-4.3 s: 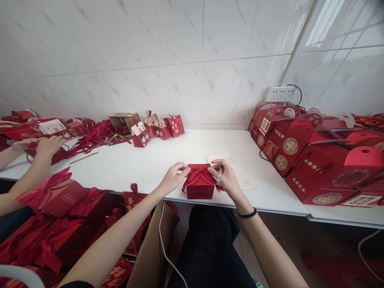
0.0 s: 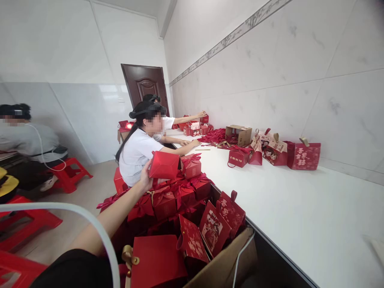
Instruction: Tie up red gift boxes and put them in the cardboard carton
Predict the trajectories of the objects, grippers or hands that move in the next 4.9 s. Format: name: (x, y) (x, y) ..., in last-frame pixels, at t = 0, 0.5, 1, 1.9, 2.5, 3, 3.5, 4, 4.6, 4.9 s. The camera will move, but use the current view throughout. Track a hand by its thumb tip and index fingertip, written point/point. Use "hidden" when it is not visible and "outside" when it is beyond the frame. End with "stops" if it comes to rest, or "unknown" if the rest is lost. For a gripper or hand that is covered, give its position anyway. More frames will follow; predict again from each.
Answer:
red gift box with ribbon bow: (164, 166) (177, 166) hidden hidden hidden hidden hidden hidden hidden hidden
left hand: (152, 159)/(162, 163) (179, 166)/(175, 158) (270, 205)/(282, 200) unknown

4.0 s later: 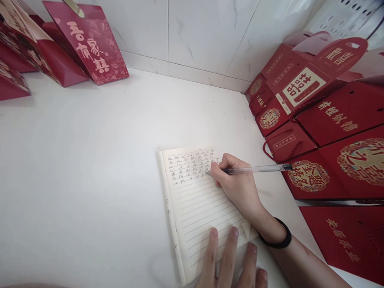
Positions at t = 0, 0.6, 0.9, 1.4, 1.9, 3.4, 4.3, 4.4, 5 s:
clear ballpoint pen: (251, 170) (255, 165) (259, 154) (260, 156) (257, 157) hidden hidden hidden outside
red and pink cartoon couple gift box: (12, 82) (12, 82) (12, 82) outside (33, 84) (124, 204) outside hidden hidden
right hand: (212, 164)/(227, 176) (222, 156)/(233, 171) (235, 137)/(229, 144) (239, 138)/(226, 149) (242, 140)/(229, 149) unknown

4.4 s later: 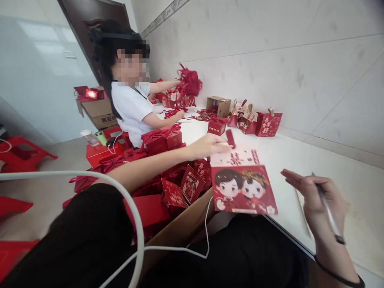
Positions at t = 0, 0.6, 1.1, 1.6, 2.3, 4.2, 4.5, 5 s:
clear ballpoint pen: (328, 208) (271, 210) (270, 210) (270, 210) (273, 208) outside outside outside
red and pink cartoon couple gift box: (241, 179) (188, 190) (190, 193) (188, 178) (182, 183) (214, 178) (214, 178) hidden
left hand: (233, 152)/(225, 157) (175, 165)/(171, 169) (179, 165)/(176, 172) (180, 164)/(179, 165) (179, 169)/(178, 171) unknown
right hand: (296, 180)/(298, 184) (259, 199)/(263, 196) (259, 199)/(263, 196) (260, 198)/(263, 196) (259, 197)/(263, 192) outside/(378, 241) outside (358, 197)/(370, 212)

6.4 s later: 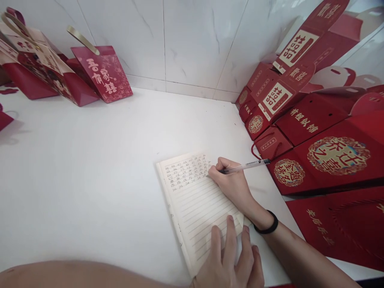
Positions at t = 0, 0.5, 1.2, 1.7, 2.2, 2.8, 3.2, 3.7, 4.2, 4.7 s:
clear ballpoint pen: (241, 167) (255, 163) (252, 161) (249, 159) (253, 171) (166, 274) (173, 287) outside hidden hidden
red gift box with cord handle and ribbon: (5, 121) (5, 121) (5, 121) outside (125, 175) (142, 202) (142, 199) (144, 200) (145, 209) (146, 207)
left hand: (253, 252)/(252, 248) (250, 247)/(250, 244) (121, 151)/(124, 131) outside (48, 270)/(26, 209) unknown
right hand: (212, 169)/(225, 175) (226, 147)/(230, 160) (222, 151)/(227, 158) (222, 152)/(225, 157) (224, 158)/(221, 159) outside/(132, 223) outside/(131, 245) outside/(154, 275) unknown

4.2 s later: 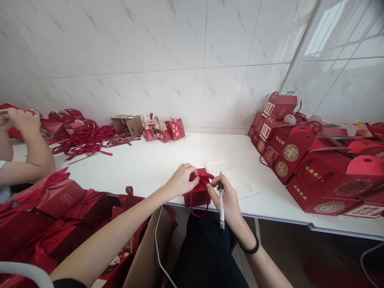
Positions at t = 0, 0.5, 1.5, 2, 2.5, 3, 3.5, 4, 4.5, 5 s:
clear ballpoint pen: (221, 202) (229, 208) (187, 225) (224, 196) (236, 186) (220, 181) (215, 173) (222, 178) (225, 180) (227, 182)
left hand: (198, 177)/(197, 179) (198, 178)/(197, 180) (197, 179)/(197, 180) (197, 178)/(197, 180) (197, 178)/(196, 180) (197, 178)/(198, 177) (197, 179)/(199, 179) (185, 176)/(187, 174) (188, 175)/(186, 179) (186, 178)/(187, 177)
right hand: (210, 184)/(214, 187) (218, 189)/(222, 192) (181, 203)/(181, 213) (214, 178)/(218, 177) (219, 170)/(224, 172) (207, 169)/(209, 170) (203, 168)/(203, 165) (204, 168)/(210, 173) (205, 170)/(210, 173) (207, 171)/(211, 175)

